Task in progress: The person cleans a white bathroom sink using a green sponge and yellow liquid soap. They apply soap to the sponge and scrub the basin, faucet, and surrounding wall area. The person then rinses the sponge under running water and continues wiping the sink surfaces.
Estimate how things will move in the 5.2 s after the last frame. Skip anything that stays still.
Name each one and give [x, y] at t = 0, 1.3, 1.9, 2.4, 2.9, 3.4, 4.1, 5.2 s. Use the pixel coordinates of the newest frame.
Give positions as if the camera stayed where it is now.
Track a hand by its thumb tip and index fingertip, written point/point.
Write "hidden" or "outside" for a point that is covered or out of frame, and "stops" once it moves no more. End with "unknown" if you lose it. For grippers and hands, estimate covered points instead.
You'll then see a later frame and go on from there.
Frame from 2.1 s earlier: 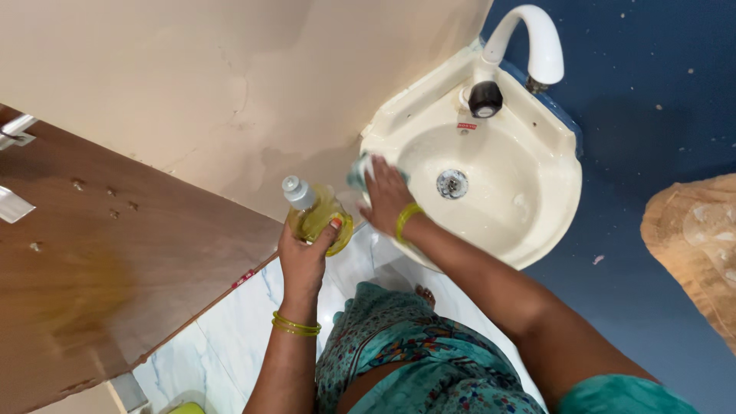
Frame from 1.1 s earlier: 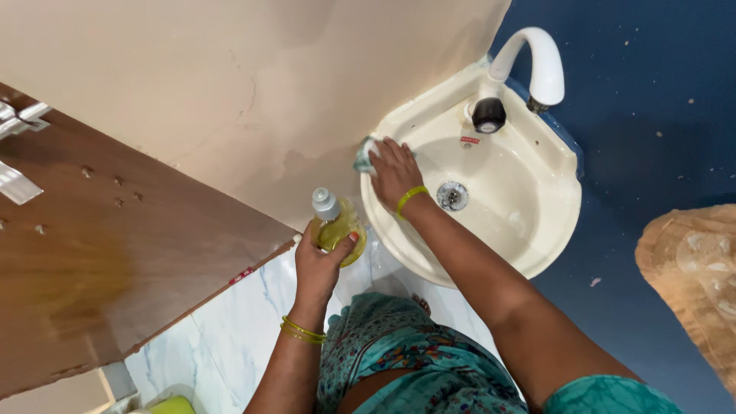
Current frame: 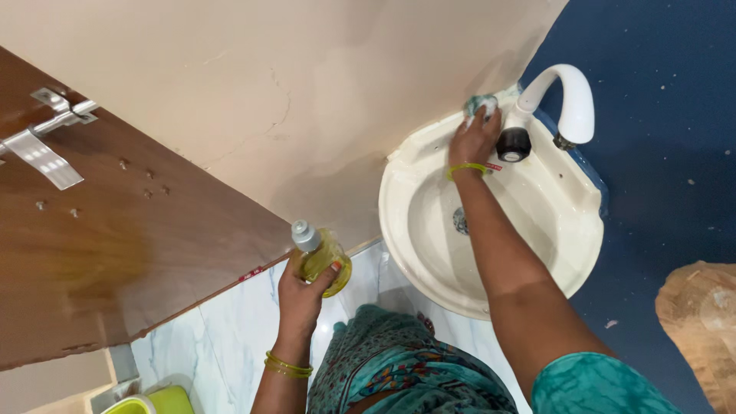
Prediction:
yellow liquid soap bottle: [321, 259] [316, 264] [319, 265] [320, 266] [313, 265] [316, 265] [320, 271] [362, 242]
green sponge: [481, 109] [425, 143] [422, 145] [424, 147] [458, 127] [478, 114] [447, 135] [549, 178]
left hand: [336, 266]/[320, 243] [331, 271]/[315, 248] [332, 273]/[317, 251] [333, 273]/[318, 251] [327, 273]/[313, 249] [332, 275]/[318, 252] [332, 277]/[320, 255] [375, 255]/[366, 228]
right hand: [463, 121]/[481, 108] [407, 157]/[437, 144] [406, 156]/[432, 140] [406, 163]/[433, 144] [441, 138]/[469, 129] [465, 119]/[492, 109] [434, 143]/[458, 129] [546, 205]/[539, 183]

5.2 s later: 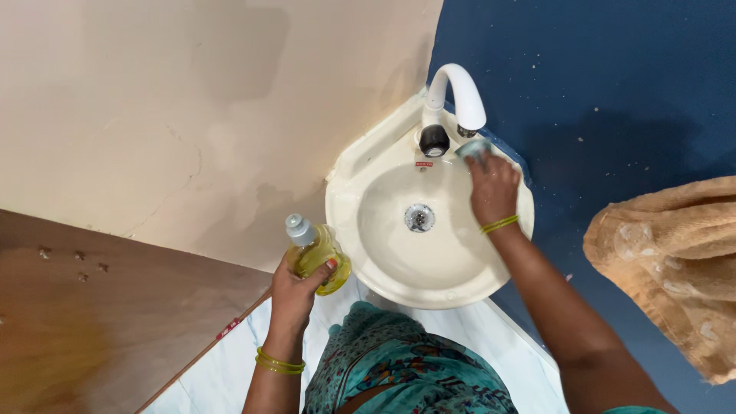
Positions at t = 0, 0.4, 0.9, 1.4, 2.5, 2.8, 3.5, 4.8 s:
yellow liquid soap bottle: [317, 254] [314, 257] [306, 263] [311, 264] [309, 265] [310, 265] [313, 256] [390, 224]
green sponge: [475, 151] [476, 139] [494, 145] [459, 142] [485, 152] [493, 155] [457, 162] [455, 172]
left hand: [332, 263]/[319, 239] [327, 268]/[314, 246] [321, 271]/[305, 248] [327, 271]/[310, 249] [326, 274]/[309, 250] [326, 271]/[308, 248] [330, 266]/[314, 243] [406, 239]/[394, 216]
right hand: [479, 176]/[468, 158] [475, 156]/[465, 146] [494, 169]/[479, 161] [454, 151]/[445, 139] [436, 129]/[431, 106] [495, 177]/[482, 170] [432, 181]/[438, 160] [455, 180]/[444, 166]

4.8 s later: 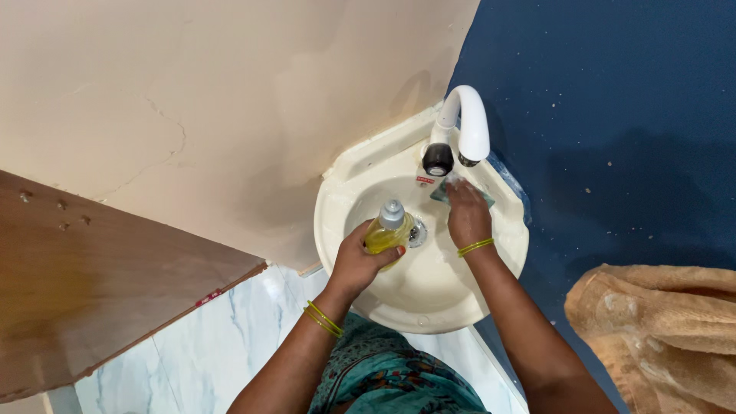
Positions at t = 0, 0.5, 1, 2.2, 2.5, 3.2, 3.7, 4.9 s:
yellow liquid soap bottle: [389, 233] [385, 236] [380, 235] [371, 235] [373, 236] [371, 238] [367, 238] [357, 246]
green sponge: [459, 192] [464, 198] [465, 199] [467, 190] [463, 164] [467, 193] [412, 184] [418, 172]
left hand: [402, 251]/[393, 226] [399, 252]/[392, 226] [393, 253]/[389, 227] [383, 253]/[377, 227] [386, 253]/[381, 227] [383, 255]/[377, 228] [380, 256]/[373, 228] [371, 265]/[366, 237]
right hand: [457, 200]/[449, 184] [464, 209]/[454, 190] [465, 208]/[452, 193] [464, 200]/[460, 187] [447, 173]/[449, 158] [463, 203]/[457, 186] [406, 197]/[405, 175] [404, 171]/[407, 163]

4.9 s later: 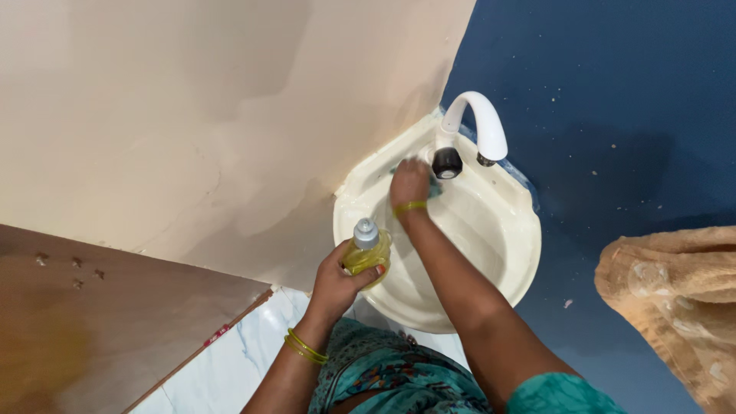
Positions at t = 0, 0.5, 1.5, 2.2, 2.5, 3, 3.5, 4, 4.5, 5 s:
green sponge: [415, 175] [421, 172] [403, 192] [480, 150] [469, 101] [458, 121] [491, 137] [481, 137] [444, 112] [458, 105]
right hand: [401, 175]/[404, 168] [409, 187]/[409, 165] [416, 205]/[401, 175] [487, 162]/[488, 123] [466, 118]/[453, 100] [469, 126]/[447, 116] [484, 173]/[472, 149] [466, 175]/[454, 153] [454, 95]/[434, 115] [453, 140]/[453, 108]

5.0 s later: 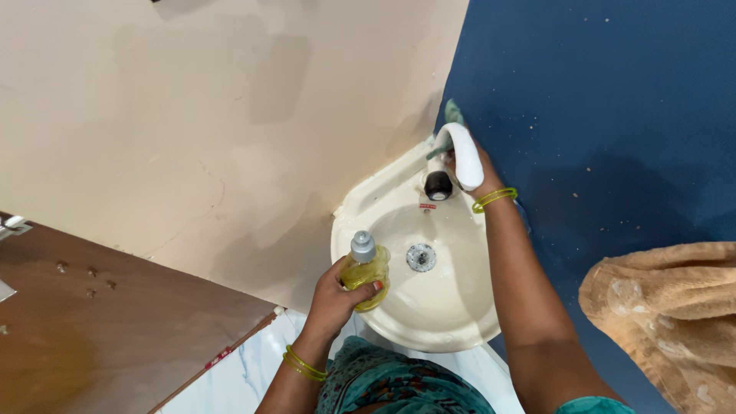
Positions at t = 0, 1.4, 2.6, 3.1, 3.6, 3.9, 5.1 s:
green sponge: [451, 123] [454, 119] [451, 127] [462, 134] [464, 139] [447, 140] [455, 136]
right hand: [446, 156]/[446, 125] [448, 137]/[456, 118] [459, 125]/[449, 118] [463, 140]/[458, 131] [456, 143]/[457, 141] [437, 153]/[442, 131] [452, 152]/[438, 135]

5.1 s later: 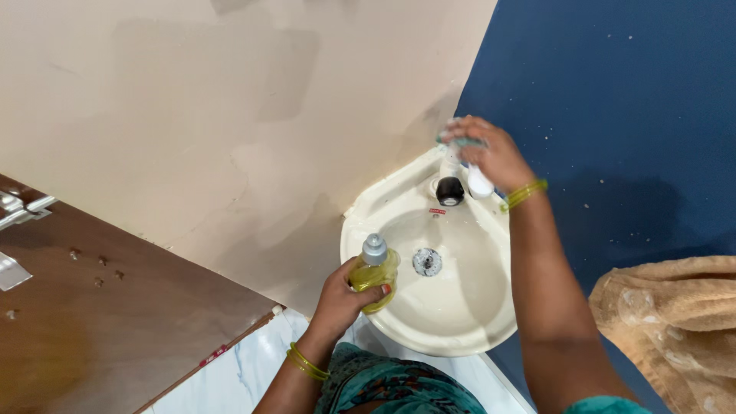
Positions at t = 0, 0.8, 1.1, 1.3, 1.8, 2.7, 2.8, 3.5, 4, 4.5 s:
green sponge: [462, 141] [471, 171] [447, 131] [467, 175] [460, 152] [465, 145] [445, 134] [445, 135] [463, 147] [477, 181]
right hand: [459, 156]/[446, 139] [465, 201]/[457, 190] [456, 144]/[441, 133] [464, 207]/[452, 197] [459, 182]/[448, 166] [456, 175]/[449, 159] [455, 139]/[443, 133] [456, 149]/[442, 138] [454, 175]/[447, 157] [459, 207]/[452, 192]

